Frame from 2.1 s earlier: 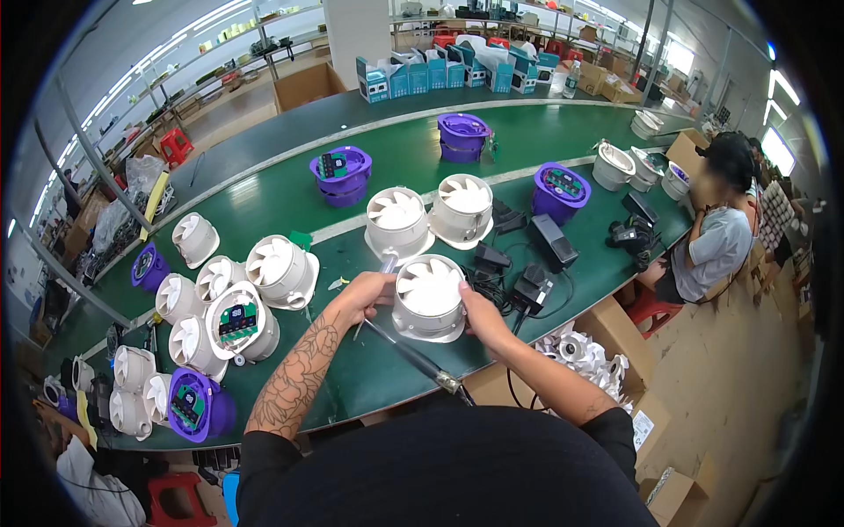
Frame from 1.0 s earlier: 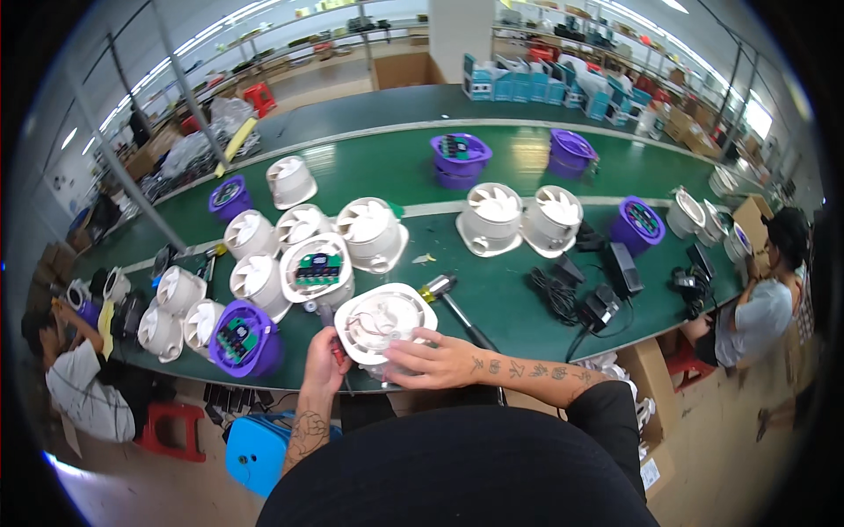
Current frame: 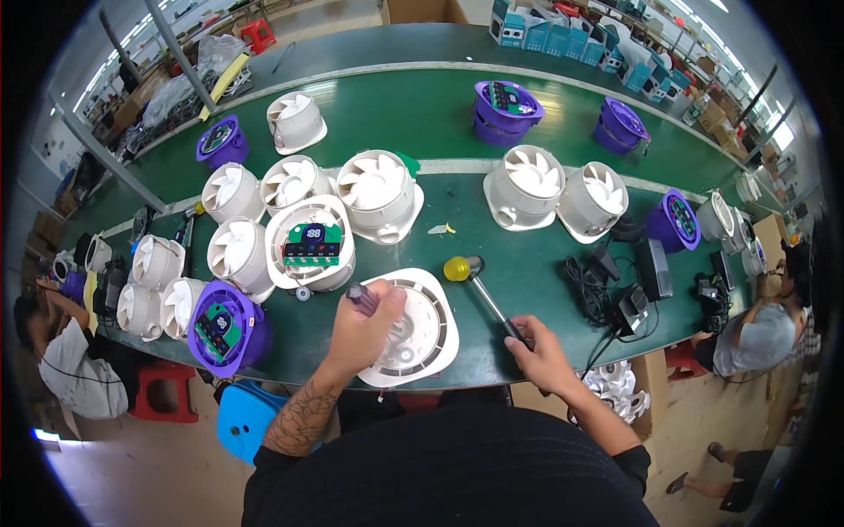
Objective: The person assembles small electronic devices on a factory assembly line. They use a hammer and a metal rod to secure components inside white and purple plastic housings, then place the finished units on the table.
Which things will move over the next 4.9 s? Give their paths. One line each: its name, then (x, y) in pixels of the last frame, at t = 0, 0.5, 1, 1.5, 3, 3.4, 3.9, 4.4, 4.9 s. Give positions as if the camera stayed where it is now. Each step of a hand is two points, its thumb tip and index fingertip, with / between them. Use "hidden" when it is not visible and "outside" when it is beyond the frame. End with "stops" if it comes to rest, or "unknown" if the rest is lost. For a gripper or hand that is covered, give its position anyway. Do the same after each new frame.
yellow-headed mallet: (491, 303) (503, 311) (510, 278) (478, 322) (452, 361) (603, 259) (583, 295) (525, 281) (537, 302)
clear-handled screwdriver: (368, 306) (392, 289) (410, 291) (405, 292) (412, 286) (404, 287) (408, 299) (392, 302) (387, 307)
left hand: (398, 287)/(393, 319) (422, 280)/(432, 288) (431, 294)/(449, 285) (428, 295)/(443, 290) (435, 292)/(435, 269) (422, 296)/(438, 279) (437, 323)/(431, 283) (390, 318)/(392, 309) (394, 334)/(395, 316)
right hand: (506, 343)/(512, 326) (532, 382)/(540, 354) (557, 387)/(572, 353) (544, 395)/(556, 367) (516, 418)/(523, 393) (598, 427)/(635, 384) (596, 389)/(612, 363) (529, 313)/(543, 302) (414, 309)/(435, 262)

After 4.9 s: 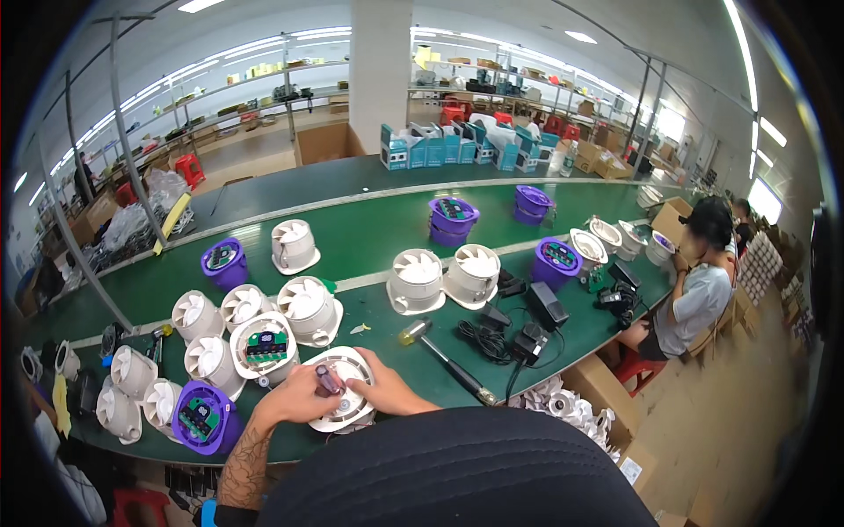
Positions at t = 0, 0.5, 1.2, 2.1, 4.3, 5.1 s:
white plastic fan housing: (338, 391) (338, 391) (344, 389) (450, 221) stops
purple housing with white insert: (224, 263) (224, 263) (224, 263) (224, 263) (276, 252) (362, 291)
clear-handled screwdriver: (328, 382) (331, 378) (308, 415) (284, 218) (249, 260) (344, 258)
green circuit board with display: (222, 257) (222, 257) (222, 257) (222, 257) (275, 249) (363, 291)
left hand: (337, 400)/(336, 389) (340, 387)/(333, 383) (319, 412)/(324, 404) (294, 226)/(297, 226) (252, 252)/(251, 256) (343, 266)/(342, 272)
right hand: (349, 382)/(359, 348) (352, 382)/(361, 346) (364, 376)/(361, 364) (355, 202)/(367, 211) (285, 234)/(291, 245) (385, 285)/(393, 283)

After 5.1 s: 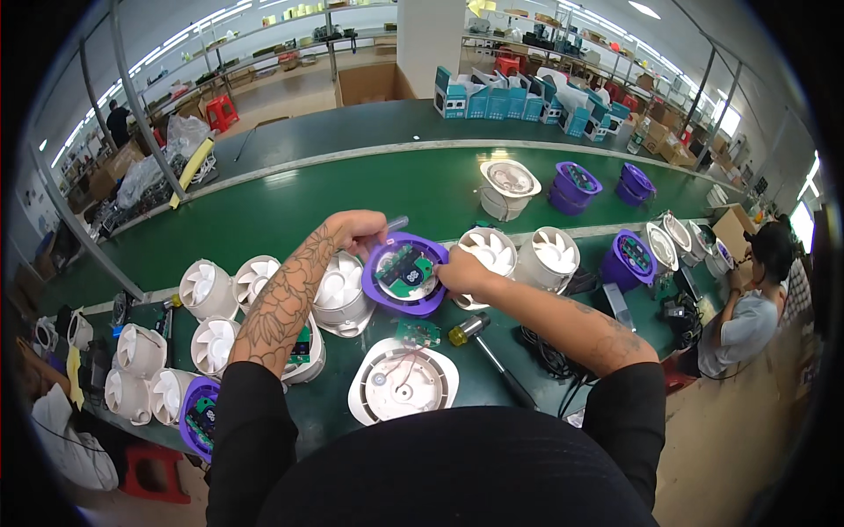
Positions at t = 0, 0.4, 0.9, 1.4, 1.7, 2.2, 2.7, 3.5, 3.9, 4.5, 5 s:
yellow-headed mallet: (491, 358) (491, 358) (497, 357) (505, 367) (481, 384) (585, 290) (544, 298) (493, 337) (463, 374) (499, 366) (492, 337)
clear-handled screwdriver: (386, 229) (286, 262) (380, 363) (382, 362) (406, 349) (409, 354) (408, 358) (398, 357) (389, 364) (400, 353) (386, 356)
left hand: (384, 239)/(383, 246) (326, 253)/(325, 284) (408, 359)/(397, 374) (413, 352)/(417, 365) (422, 349)/(432, 341) (424, 358)/(428, 338) (429, 362)/(442, 347) (417, 370)/(425, 365) (417, 378)/(428, 365) (421, 369)/(430, 359) (417, 374)/(417, 372)
right hand: (435, 267)/(444, 262) (514, 372)/(529, 350) (515, 393)/(525, 383) (522, 420)/(533, 418) (521, 434)/(539, 423) (562, 437)/(585, 422) (554, 454)/(580, 438) (547, 474)/(557, 457) (536, 468)/(547, 453) (550, 456)/(567, 442) (563, 455)/(575, 437)

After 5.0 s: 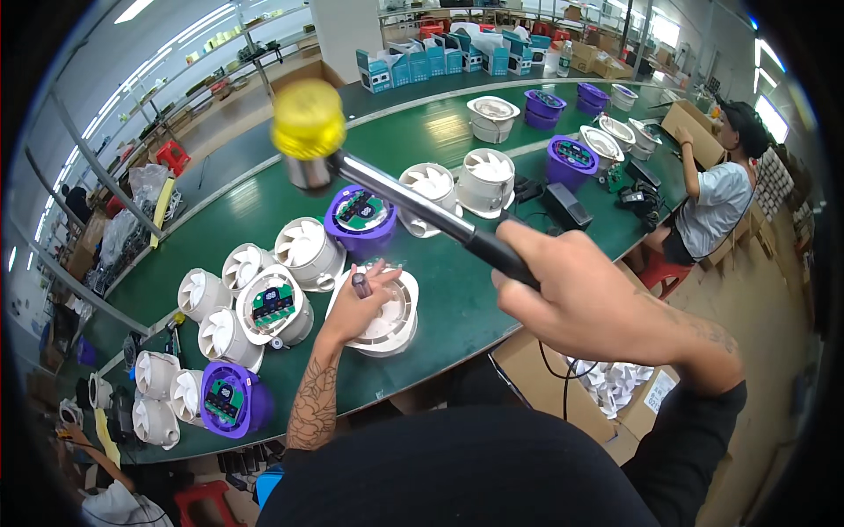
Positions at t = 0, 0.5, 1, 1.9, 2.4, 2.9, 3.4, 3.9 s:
white plastic fan housing: (376, 310) (376, 310) (376, 310) (378, 302) (339, 139) (358, 159) (376, 146) (376, 146)
purple housing with white insert: (361, 220) (361, 220) (361, 220) (361, 220) (361, 220) (361, 220) (375, 216) (379, 208)
yellow-headed mallet: (406, 200) (414, 273) (485, 249) (460, 265) stops
clear-handled screwdriver: (361, 287) (368, 286) (373, 287) (315, 340) (298, 129) (286, 137) (340, 237) (357, 232)
left hand: (392, 296)/(393, 296) (393, 294)/(393, 273) (379, 308)/(377, 295) (342, 337)/(343, 330) (313, 127)/(319, 135) (300, 142)/(303, 147) (355, 243)/(355, 244) (370, 229)/(372, 223)
right hand: (505, 287)/(518, 275) (490, 320)/(498, 308) (513, 288)/(520, 287) (405, 287)/(398, 285) (358, 119)/(356, 129) (368, 136)/(385, 139) (353, 197)/(369, 193) (360, 183)/(371, 191)

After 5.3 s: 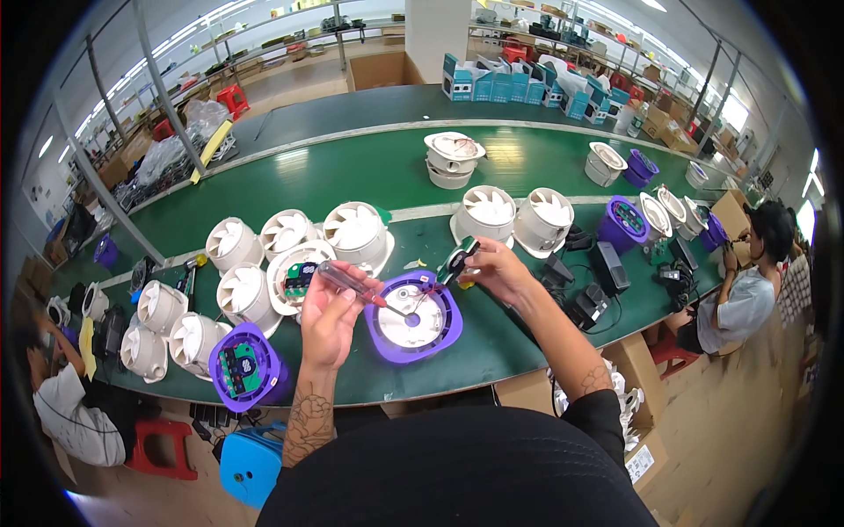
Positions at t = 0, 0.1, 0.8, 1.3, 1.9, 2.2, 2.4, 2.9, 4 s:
yellow-headed mallet: hidden hidden (500, 293) (475, 292) (470, 293) (458, 289) (467, 298) (461, 302) (502, 309)
clear-handled screwdriver: (359, 289) (381, 288) (394, 280) (410, 283) (416, 286) (420, 292) (423, 292) (413, 291) (401, 298)
green circuit board with display: (458, 261) (454, 264) (431, 264) hidden hidden hidden hidden hidden hidden
left hand: (353, 295)/(349, 264) (375, 295)/(371, 265) (404, 284)/(410, 279) (429, 279)/(436, 279) (433, 287)/(447, 287) (433, 292)/(447, 292) (436, 286)/(450, 282) (430, 296)/(432, 300) (407, 318)/(409, 302)
right hand: (461, 261)/(458, 254) (467, 267)/(468, 262) (522, 324)/(527, 319) (510, 334)/(520, 327) (524, 317)/(545, 308) (517, 335)/(538, 320) (528, 336)/(549, 323) (516, 336)/(531, 323) (457, 310)/(469, 291)

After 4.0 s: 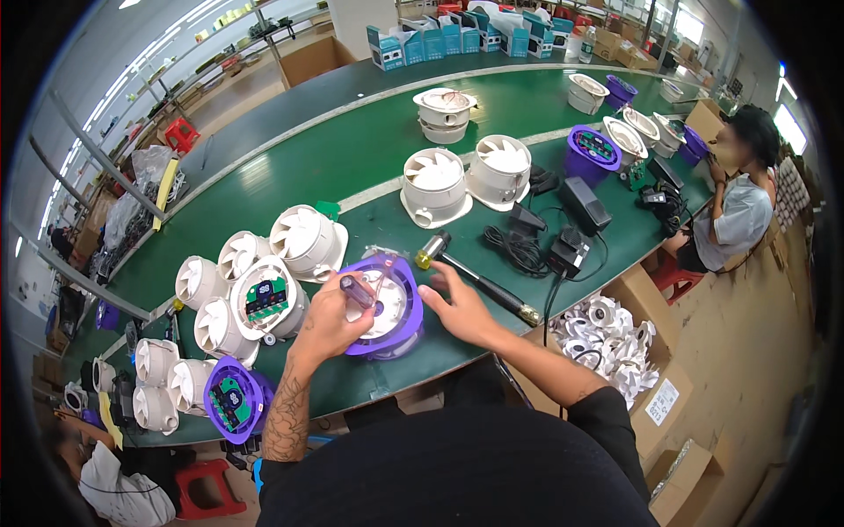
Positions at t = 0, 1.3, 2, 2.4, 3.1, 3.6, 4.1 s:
purple housing with white insert: (377, 307) (384, 276) (391, 138) stops
purple plastic fan housing: (237, 399) (237, 399) (237, 399) (237, 399) (361, 328) (359, 311) (364, 310)
clear-handled screwdriver: (359, 294) (332, 309) (321, 144) (155, 406) (311, 354) (278, 338) (277, 305)
green circuit board with display: (229, 403) (229, 403) (229, 403) (229, 403) (358, 330) (352, 316) (333, 243)
left hand: (370, 313)/(368, 295) (344, 304)/(351, 295) (332, 137)/(334, 142) (162, 399)/(172, 386) (320, 362)/(328, 367) (293, 341)/(282, 318) (267, 301)/(271, 281)
right hand: (421, 291)/(433, 266) (408, 265)/(406, 235) (402, 114)/(412, 111) (269, 338)/(274, 320) (376, 315)/(379, 289) (367, 342)/(344, 290) (337, 211)/(349, 215)

